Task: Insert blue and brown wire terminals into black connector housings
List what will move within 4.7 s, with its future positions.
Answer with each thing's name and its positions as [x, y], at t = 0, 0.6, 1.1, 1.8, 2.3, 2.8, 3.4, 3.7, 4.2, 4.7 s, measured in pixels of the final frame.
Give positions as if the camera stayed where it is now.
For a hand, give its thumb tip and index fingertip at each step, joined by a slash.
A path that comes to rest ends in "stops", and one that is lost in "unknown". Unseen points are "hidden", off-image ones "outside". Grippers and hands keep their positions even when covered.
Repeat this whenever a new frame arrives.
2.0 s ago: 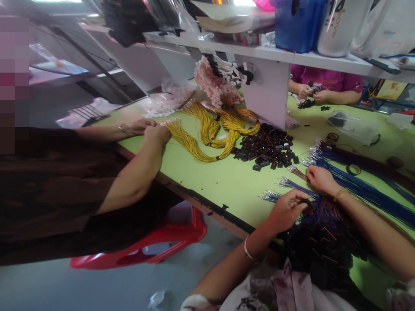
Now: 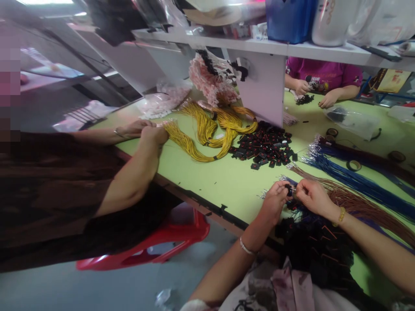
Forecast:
black connector housing: [289, 190] [292, 194] [295, 198] hidden hidden hidden hidden hidden hidden hidden
black connector housing: hidden hidden hidden hidden hidden hidden hidden [255, 174] [252, 177] [269, 183]
brown wire with terminal: [313, 197] [313, 200] [316, 207] hidden hidden hidden hidden hidden hidden hidden
left hand: [290, 189]/[288, 185] [293, 190]/[290, 186] [285, 180]/[290, 180] [307, 189]/[305, 177] [384, 298]/[368, 245] [290, 186]/[294, 176] [253, 157]/[253, 153] [261, 179]/[259, 178] [255, 181]/[253, 175] [270, 188]/[271, 176]
right hand: [298, 191]/[301, 197] [297, 191]/[298, 197] [299, 207]/[296, 199] [350, 246]/[345, 245] [320, 178]/[319, 179] [287, 193]/[287, 196] [287, 198]/[288, 197] [288, 196]/[289, 197] [286, 191]/[286, 194] [279, 188]/[282, 191]

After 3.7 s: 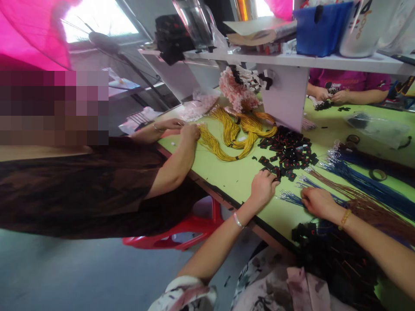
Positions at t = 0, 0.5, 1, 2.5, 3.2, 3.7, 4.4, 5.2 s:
black connector housing: [273, 175] [271, 178] [288, 185] [294, 191] [291, 191] [300, 188] stops
blue wire with terminal: hidden [316, 199] [316, 197] [315, 204] [312, 207] [314, 207] stops
blue wire with terminal: hidden hidden hidden hidden [327, 193] [323, 195] [323, 199] [318, 204]
left hand: [278, 180]/[277, 180] [274, 182]/[272, 176] [289, 189]/[290, 178] [296, 194]/[295, 185] [293, 189]/[293, 186] [301, 188]/[300, 183] [301, 189]/[300, 185] [304, 189]/[301, 187]
right hand: [304, 200]/[306, 200] [303, 194]/[303, 197] [298, 191]/[300, 194] [299, 194]/[302, 200] [317, 182]/[317, 184] [309, 191]/[310, 195] [308, 193]/[311, 197] [320, 176]/[320, 177]

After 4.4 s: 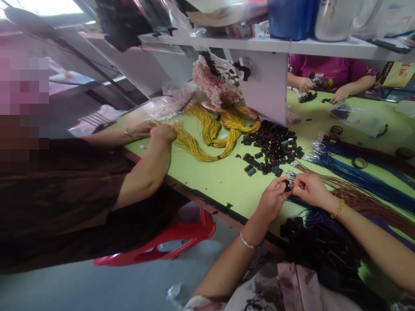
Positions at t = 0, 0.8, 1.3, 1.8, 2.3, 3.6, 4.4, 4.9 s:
brown wire with terminal: hidden [321, 175] [321, 176] [316, 177] [316, 189] hidden hidden hidden
left hand: [288, 184]/[286, 180] [290, 184]/[288, 182] [291, 183]/[289, 180] [291, 181]/[289, 178] [291, 181]/[291, 176] outside/[406, 277] [268, 173]/[271, 168] [259, 174]/[261, 170]
right hand: [295, 187]/[298, 191] [307, 169]/[307, 170] [310, 167]/[311, 168] [299, 170]/[300, 173] [300, 182]/[303, 185] [291, 186]/[296, 189] [288, 192]/[288, 195] [286, 189]/[286, 191]

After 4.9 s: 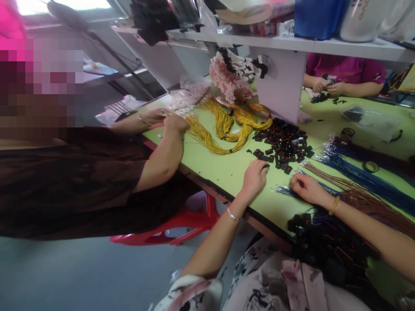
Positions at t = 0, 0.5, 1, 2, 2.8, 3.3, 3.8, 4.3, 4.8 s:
black connector housing: [267, 167] [284, 180] [286, 183] [285, 186] [289, 186] [293, 182] [293, 182] stops
blue wire with terminal: [308, 190] [309, 191] [309, 193] [303, 198] [304, 199] [307, 200] stops
left hand: [269, 169]/[272, 166] [285, 179]/[286, 174] [287, 182]/[287, 177] [288, 186]/[286, 183] [291, 185]/[290, 182] [294, 180]/[294, 177] [294, 181]/[294, 177] [299, 182]/[295, 179] [301, 181]/[296, 179]
right hand: [295, 186]/[294, 188] [294, 185]/[296, 189] [295, 187]/[298, 191] [304, 181]/[304, 182] [307, 177]/[308, 177] [302, 182]/[303, 183] [301, 186]/[302, 187] [302, 186]/[303, 188] [304, 180]/[304, 183]

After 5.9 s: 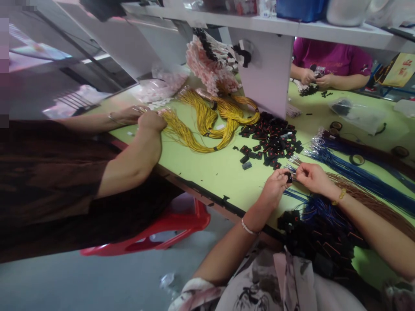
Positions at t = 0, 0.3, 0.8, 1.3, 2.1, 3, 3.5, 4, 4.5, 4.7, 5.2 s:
left hand: [291, 176]/[289, 173] [290, 176]/[289, 172] [292, 176]/[291, 172] [290, 176]/[290, 172] [291, 177]/[290, 172] [290, 177]/[290, 173] [294, 180]/[292, 175] [294, 179]/[292, 176] [376, 268]/[367, 240] [322, 214]/[330, 215] [253, 169]/[255, 165]
right hand: [298, 176]/[300, 179] [298, 178]/[299, 182] [298, 179]/[299, 182] [297, 180]/[300, 182] [298, 180]/[300, 182] [296, 179]/[301, 183] [296, 180]/[299, 183] [297, 182]/[299, 185] [287, 184]/[287, 188] [286, 185]/[286, 187] [286, 181]/[286, 183]

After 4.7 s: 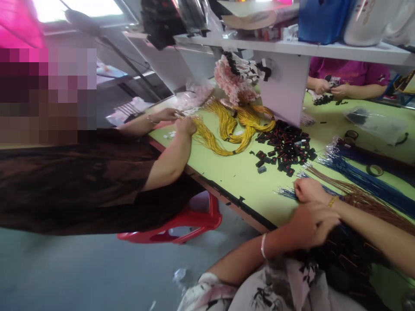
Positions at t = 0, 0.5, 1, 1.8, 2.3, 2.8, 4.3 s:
black connector housing: [261, 169] [263, 171] [289, 184] [291, 187] [292, 188] [292, 188] [295, 184]
blue wire with terminal: hidden [311, 191] [313, 195] [312, 197] [313, 198] [313, 199] [309, 201]
left hand: [336, 221]/[343, 223] [267, 173]/[269, 169] [290, 183]/[291, 178] [290, 185]/[293, 181] [294, 185]/[292, 182] [293, 186]/[292, 183] [295, 183]/[295, 179]
right hand: [298, 190]/[297, 193] [298, 187]/[299, 188] [299, 189]/[300, 191] [298, 191]/[299, 194] [297, 189]/[300, 192] [298, 190]/[299, 192] [304, 187]/[307, 190]

